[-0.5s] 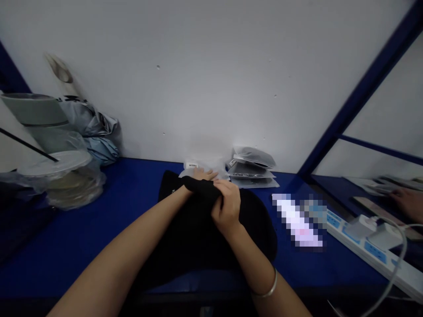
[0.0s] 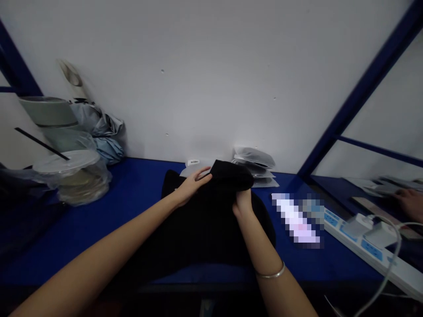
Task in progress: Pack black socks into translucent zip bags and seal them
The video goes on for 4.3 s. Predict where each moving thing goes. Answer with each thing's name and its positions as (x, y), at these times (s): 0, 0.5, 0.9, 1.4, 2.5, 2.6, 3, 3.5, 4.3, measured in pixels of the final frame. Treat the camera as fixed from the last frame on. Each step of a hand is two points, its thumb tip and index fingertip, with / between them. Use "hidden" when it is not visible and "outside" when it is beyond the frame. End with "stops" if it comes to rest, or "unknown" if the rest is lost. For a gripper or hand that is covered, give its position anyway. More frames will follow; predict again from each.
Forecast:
black garment with bold white lettering: (229, 177) (209, 185) (217, 188) (200, 182) (206, 190) (211, 180) (227, 190) (219, 179) (214, 203)
left hand: (211, 174)/(214, 170) (188, 174)/(187, 178) (195, 180)/(195, 170) (191, 168)/(198, 176) (203, 196)/(206, 186) (204, 194)/(205, 177) (219, 234)/(228, 199) (190, 170)/(195, 170) (187, 184)/(190, 183)

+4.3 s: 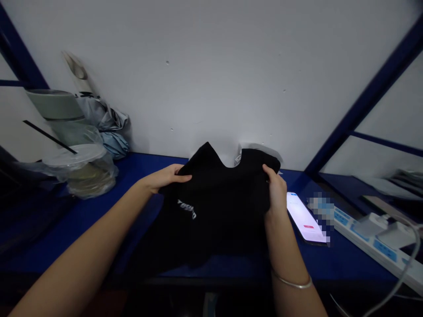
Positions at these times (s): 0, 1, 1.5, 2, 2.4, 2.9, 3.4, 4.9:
black garment with bold white lettering: (223, 198) (221, 216) (221, 222) stops
translucent zip bag: (263, 149) (263, 149) (263, 149) (259, 151) (245, 155) (215, 167) (214, 167) (214, 170)
black garment with small white lettering: hidden hidden hidden hidden (248, 154) (218, 163) stops
left hand: (194, 179)/(197, 178) (188, 170)/(189, 167) (221, 219)/(228, 196) (226, 218)/(235, 196) (218, 187)/(220, 167) (211, 181)/(212, 163) (214, 181)/(218, 174) (211, 177)/(210, 183)
right hand: (263, 163)/(260, 164) (256, 174)/(260, 166) (245, 166)/(245, 159) (255, 160)/(255, 154) (250, 162)/(241, 159) (217, 178)/(213, 165) (214, 178)/(209, 168) (217, 179)/(210, 170)

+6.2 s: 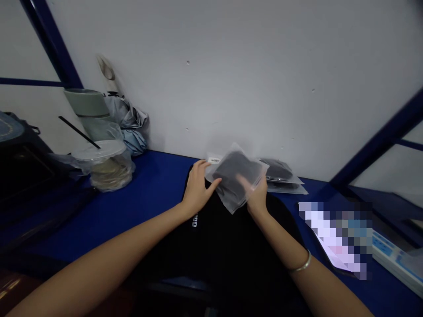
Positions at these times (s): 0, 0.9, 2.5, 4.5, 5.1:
translucent zip bag: (236, 177) (215, 161) hidden (226, 166) (226, 166)
black garment with small white lettering: (236, 175) (237, 190) (245, 166) (232, 220) (235, 226)
left hand: (218, 178)/(212, 167) (200, 151)/(201, 145) (224, 156)/(230, 167) unknown
right hand: (239, 174)/(251, 163) (240, 196)/(235, 190) (255, 169)/(246, 168) (270, 167)/(261, 189) (267, 208)/(266, 207)

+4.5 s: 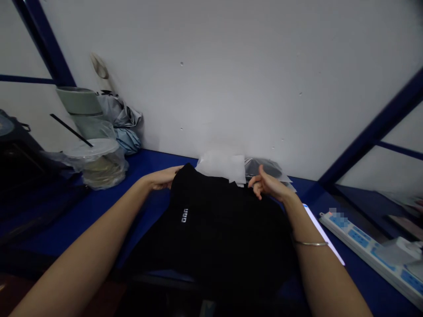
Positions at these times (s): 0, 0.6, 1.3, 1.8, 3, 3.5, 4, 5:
translucent zip bag containing black garment: (263, 167) (263, 167) (263, 167) (263, 167) (261, 165) (267, 161) (221, 165) (235, 162)
right hand: (259, 166)/(250, 187) (253, 204)/(252, 203) (259, 193)/(250, 194) (250, 187)/(258, 193) (263, 173)/(261, 169) (281, 169)/(279, 165) (237, 171)/(230, 169) (232, 178)/(224, 175)

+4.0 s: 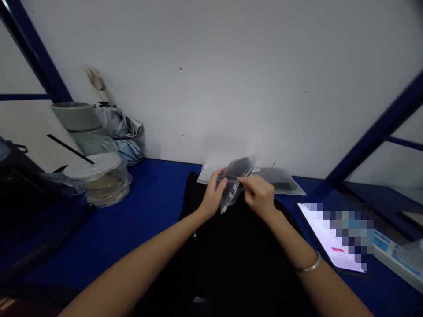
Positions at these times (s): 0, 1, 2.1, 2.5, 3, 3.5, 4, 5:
translucent zip bag containing black garment: (235, 179) (249, 178) (249, 181) (249, 181) (246, 182) (248, 186) stops
left hand: (220, 175)/(221, 168) (243, 213)/(240, 180) (238, 197)/(234, 175) (236, 193)/(235, 177) (232, 187)/(234, 175) (236, 193)/(236, 179) (236, 191)/(236, 187) (238, 192)/(244, 187)
right hand: (248, 181)/(240, 178) (244, 188)/(236, 186) (246, 186)/(240, 185) (245, 185)/(240, 185) (247, 184)/(241, 179) (247, 187)/(242, 190) (245, 188)/(239, 190) (240, 192)/(231, 188)

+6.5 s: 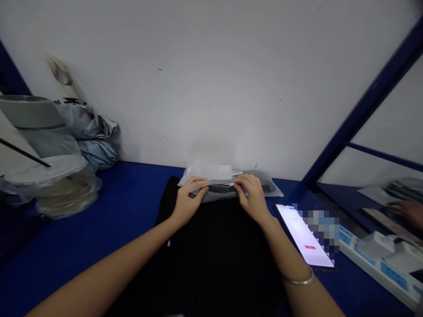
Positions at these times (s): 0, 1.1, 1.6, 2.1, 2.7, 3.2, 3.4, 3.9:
right hand: (236, 184)/(233, 186) (238, 185)/(234, 188) (232, 188)/(229, 188) (239, 187)/(238, 188) (254, 181)/(252, 180) (253, 181)/(251, 177) (251, 180)/(250, 179) (253, 182)/(244, 179)

